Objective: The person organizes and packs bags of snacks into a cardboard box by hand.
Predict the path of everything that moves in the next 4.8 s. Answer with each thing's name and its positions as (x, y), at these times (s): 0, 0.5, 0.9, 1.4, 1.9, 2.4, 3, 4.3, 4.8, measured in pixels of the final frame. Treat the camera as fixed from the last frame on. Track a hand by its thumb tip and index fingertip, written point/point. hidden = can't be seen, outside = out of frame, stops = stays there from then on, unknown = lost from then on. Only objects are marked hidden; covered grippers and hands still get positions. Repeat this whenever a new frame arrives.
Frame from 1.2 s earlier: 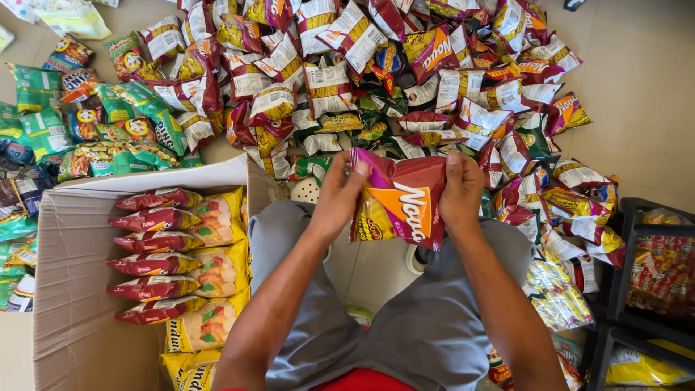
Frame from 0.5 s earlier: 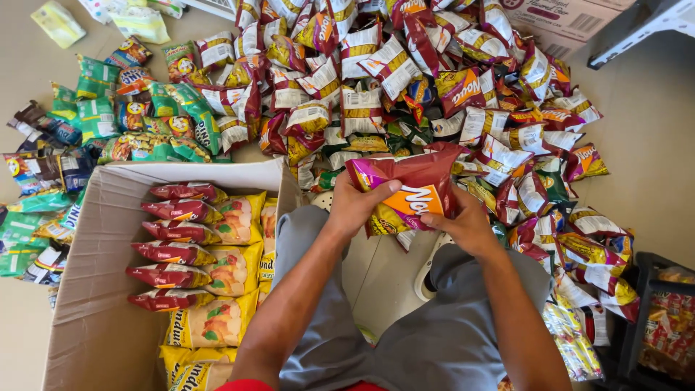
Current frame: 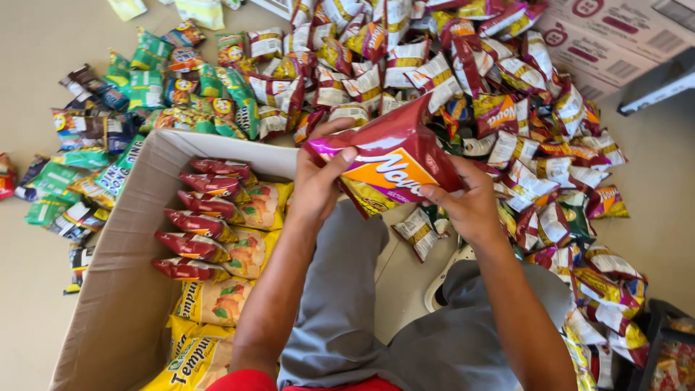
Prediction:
maroon Nova snack bag: (383, 163) (247, 201) (244, 264) (227, 287) (204, 274) (194, 265) (179, 267) (184, 291) (184, 291)
open cardboard box: (190, 266) (190, 266) (190, 266) (190, 266) (190, 266) (190, 266) (190, 266) (208, 259) (196, 262)
left hand: (352, 152)/(348, 126) (201, 202)/(206, 187) (213, 268)/(229, 257) (208, 293)/(223, 280) (177, 282)/(188, 277) (192, 259)/(175, 272) (171, 263)/(157, 272) (119, 360)/(110, 360) (120, 383)/outside
right hand: (424, 188)/(430, 157) (277, 217)/(277, 194) (258, 276)/(256, 259) (230, 295)/(220, 279) (226, 284)/(214, 269) (222, 278)/(214, 261) (222, 263)/(224, 247) (270, 185)/(277, 168) (257, 157)/(250, 138)

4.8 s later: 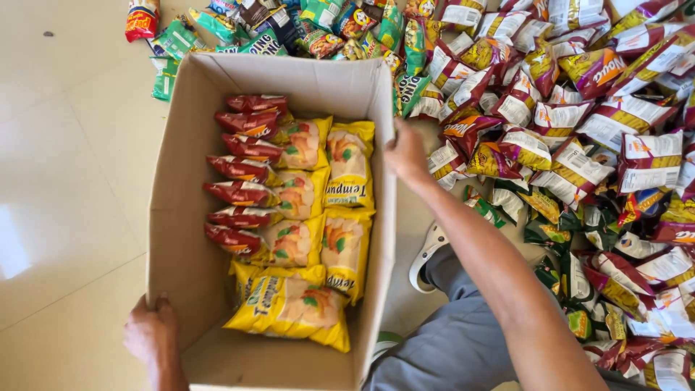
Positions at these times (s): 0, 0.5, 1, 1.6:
open cardboard box: (277, 217) (286, 198) (285, 184) (285, 184)
left hand: (164, 294)/(155, 297) (192, 282)/(185, 281) (252, 235)/(217, 214) (513, 171)/(506, 158)
right hand: (392, 142)/(395, 116) (387, 199)/(398, 170) (569, 238)/(582, 219) (571, 246)/(577, 237)

